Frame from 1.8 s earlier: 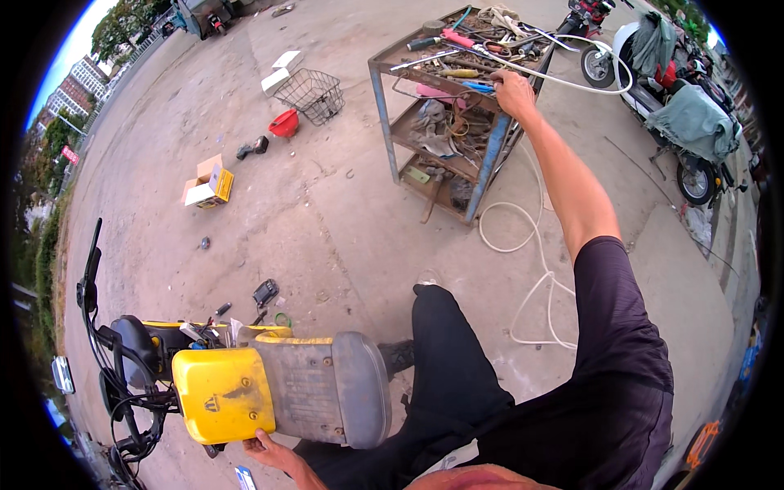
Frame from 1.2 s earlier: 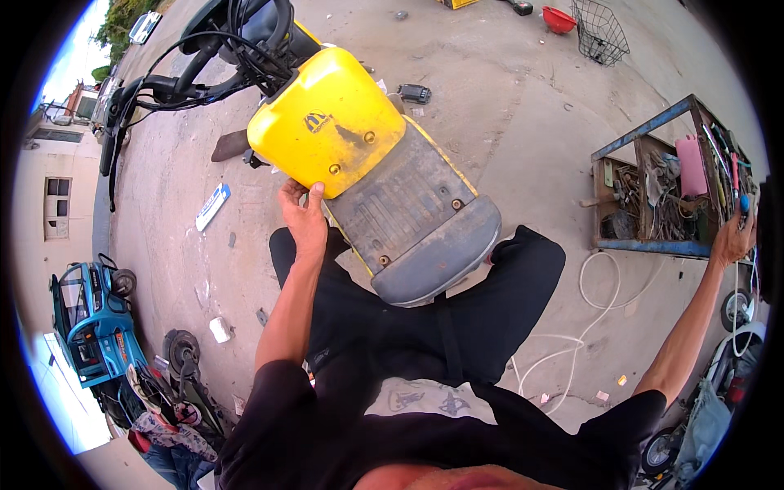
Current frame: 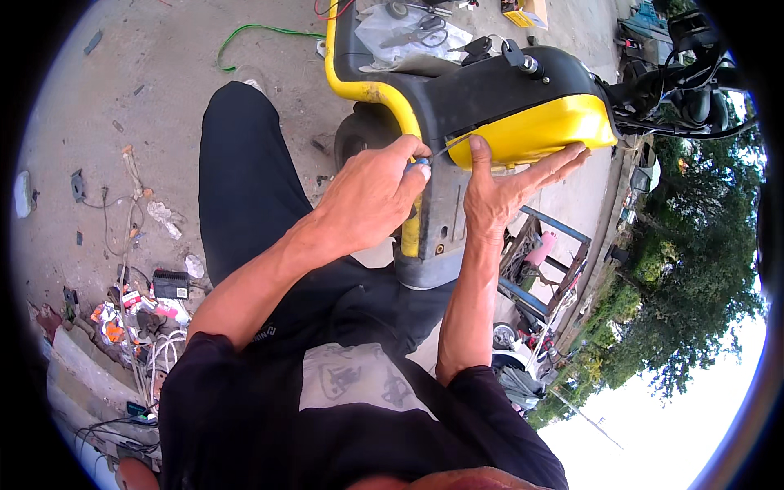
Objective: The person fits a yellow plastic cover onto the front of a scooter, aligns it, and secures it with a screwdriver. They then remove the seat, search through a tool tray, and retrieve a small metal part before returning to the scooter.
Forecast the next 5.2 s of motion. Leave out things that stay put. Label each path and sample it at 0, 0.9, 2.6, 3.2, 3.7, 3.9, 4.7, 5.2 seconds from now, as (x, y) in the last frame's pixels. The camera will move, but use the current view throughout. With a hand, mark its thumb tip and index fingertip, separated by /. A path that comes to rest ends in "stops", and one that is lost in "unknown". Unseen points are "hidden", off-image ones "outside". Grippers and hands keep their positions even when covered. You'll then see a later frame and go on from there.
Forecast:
blue-handled screwdriver: (423, 163) (448, 173) (459, 206) (451, 116) (458, 116) (447, 113) (456, 135) (443, 130)
yellow plastic scooter cover: (539, 132) (536, 138) (513, 131) (523, 136) (532, 143) (522, 135) stops
left hand: (420, 170)/(416, 160) (452, 184)/(449, 169) (468, 223)/(459, 234) (473, 172)/(452, 115) (476, 174)/(458, 123) (474, 165)/(452, 123) (445, 165)/(444, 153) (427, 146)/(431, 141)
right hand: (472, 139)/(582, 149) (479, 145)/(581, 152) (553, 109)/(555, 97) (553, 116)/(563, 99) (551, 139)/(589, 130) (522, 106)/(572, 97) (539, 130)/(582, 116) (539, 131)/(577, 112)

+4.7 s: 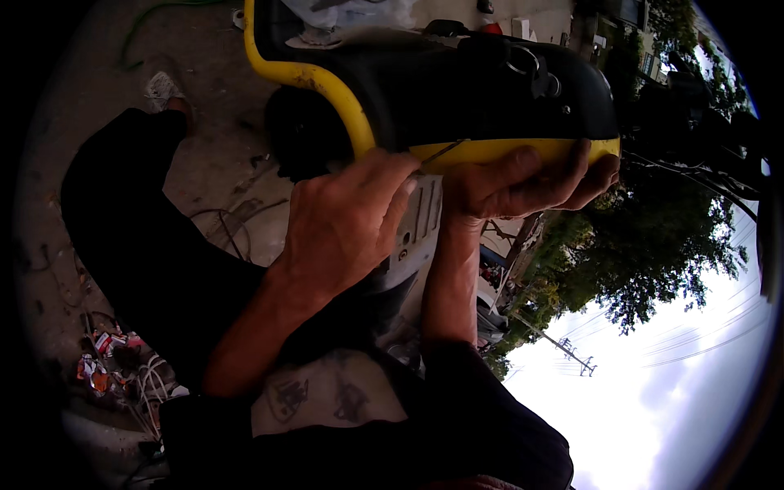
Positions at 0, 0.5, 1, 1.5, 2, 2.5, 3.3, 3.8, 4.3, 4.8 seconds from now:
blue-handled screwdriver: (426, 160) (406, 154) (416, 157) (416, 151) (431, 177) (431, 174) hidden hidden hidden hidden
yellow plastic scooter cover: (508, 151) (509, 153) (511, 149) (513, 149) (516, 150) (523, 148) (523, 156) (517, 162) (529, 162) (522, 150)
left hand: (407, 184)/(405, 168) (383, 163)/(388, 154) (402, 177)/(397, 170) (399, 165)/(394, 157) (429, 192)/(426, 193) (426, 193)/(423, 193) (432, 173)/(419, 76) (440, 175)/(424, 80) (443, 176)/(429, 87) (429, 170)/(418, 80)
right hand: (536, 154)/(589, 138) (534, 153)/(585, 135) (531, 147)/(583, 129) (532, 141)/(580, 125) (532, 134)/(564, 111) (520, 103)/(607, 127) (528, 119)/(610, 134) (537, 117)/(620, 149) (531, 110)/(604, 123) (523, 112)/(588, 129)

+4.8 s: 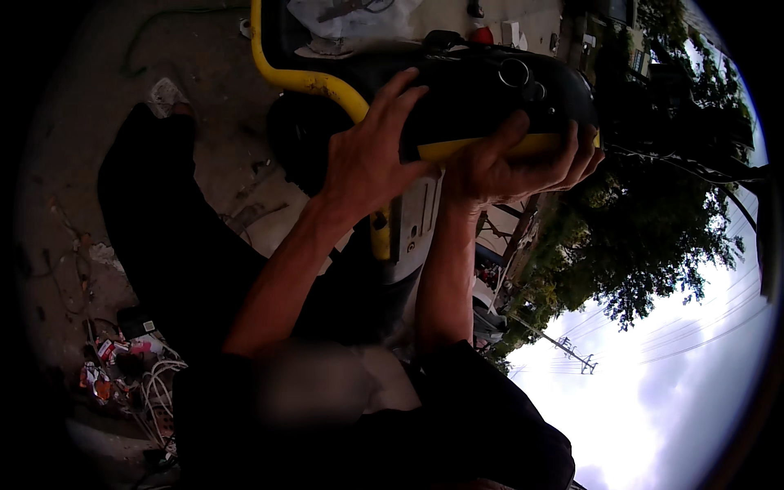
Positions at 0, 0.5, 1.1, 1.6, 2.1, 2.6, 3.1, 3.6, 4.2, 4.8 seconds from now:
blue-handled screwdriver: hidden hidden hidden (433, 169) (412, 166) (437, 252) (467, 260) (496, 203) (502, 203) (547, 228)
yellow plastic scooter cover: (514, 146) (510, 151) (522, 134) (507, 112) (502, 98) (526, 132) (526, 132) (512, 112) (522, 131) (555, 163)
left hand: (430, 168)/(418, 85) (423, 169)/(406, 77) (418, 154)/(395, 62) (429, 147)/(411, 105) (419, 134)/(397, 97) (443, 207)/(432, 193) (456, 203)/(449, 169) (429, 153)/(417, 49) (438, 157)/(433, 68) (551, 114)/(575, 68)
right hand: (515, 112)/(573, 124) (550, 190)/(614, 209) (505, 143)/(577, 160) (502, 133)/(519, 103) (486, 115)/(495, 87) (461, 215)/(474, 190) (453, 212)/(437, 202) (447, 144)/(475, 146) (456, 162)/(471, 161) (517, 196)/(510, 178)

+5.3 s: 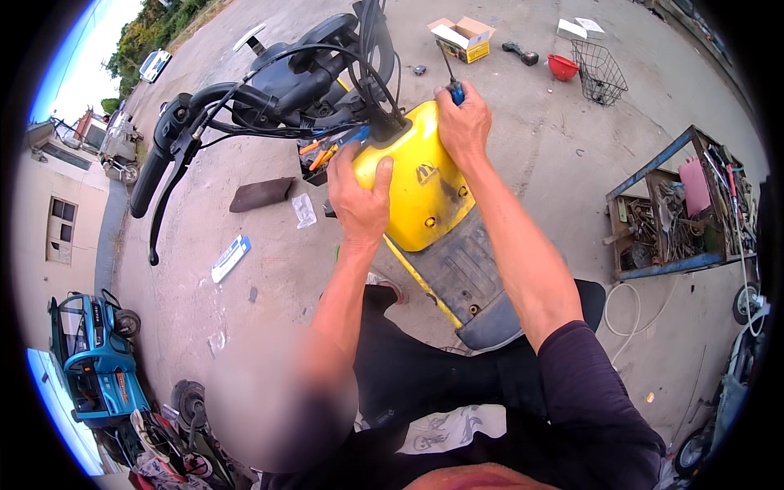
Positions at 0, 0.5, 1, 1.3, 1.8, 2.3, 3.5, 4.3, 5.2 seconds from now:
blue-handled screwdriver: (456, 91) (456, 92) (451, 93) (449, 92) (697, 213) (731, 227) stops
left hand: (391, 162)/(359, 145) (381, 163)/(378, 117) (388, 161)/(382, 119) (390, 152)/(379, 115) (380, 155)/(370, 117) (389, 149)/(373, 108) (392, 148)/(361, 120) (471, 267)/(487, 241) (477, 272)/(485, 245)
right hand: (439, 89)/(447, 98) (439, 91)/(446, 96) (435, 92)/(442, 100) (433, 94)/(442, 104) (691, 209)/(699, 206) (611, 186)/(619, 174) (528, 220)/(522, 212) (525, 220)/(524, 217) (517, 221)/(522, 227)

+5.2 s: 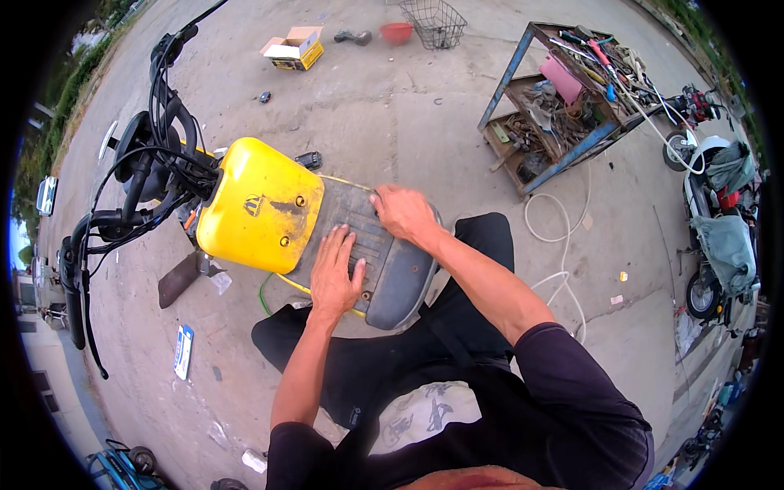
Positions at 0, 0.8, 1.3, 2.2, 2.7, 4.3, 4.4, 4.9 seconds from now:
left hand: (359, 261)/(352, 234) (350, 259)/(345, 237) (333, 262)/(338, 241) (331, 262)/(338, 241) (329, 260)/(336, 241) (369, 278)/(351, 242) (368, 281)/(348, 242) (354, 285)/(332, 251)
right hand: (375, 198)/(385, 200) (378, 197)/(386, 199) (389, 184)/(386, 179) (395, 181)/(388, 178) (393, 180)/(387, 177) (393, 215)/(385, 205) (390, 214)/(383, 204) (539, 294)/(535, 291)

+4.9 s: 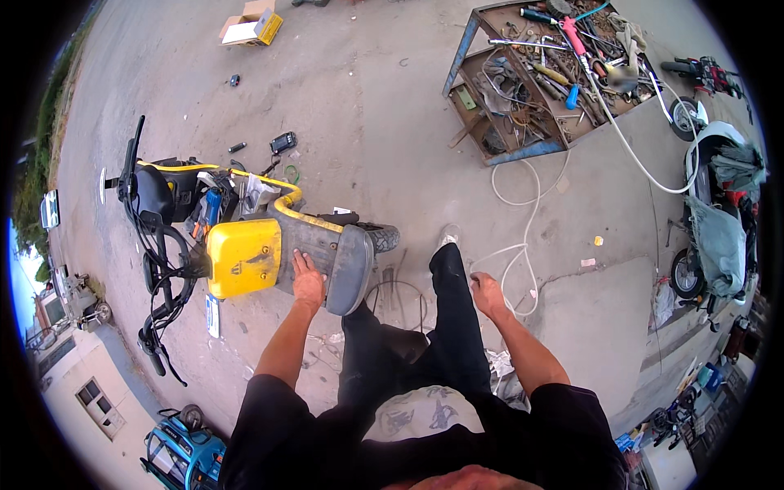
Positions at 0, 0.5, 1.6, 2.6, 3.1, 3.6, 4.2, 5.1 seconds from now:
left hand: (324, 278)/(304, 255) (323, 276)/(308, 257) (338, 279)/(334, 282) outside outside (395, 4)/(392, 5) (397, 9)/(398, 8) outside
right hand: (472, 282)/(472, 276) (533, 356)/(532, 355) (455, 55)/(458, 39) (504, 33)/(534, 27) (519, 36)/(552, 51) (517, 34)/(558, 45) (516, 30)/(550, 42) (493, 13)/(526, 28)

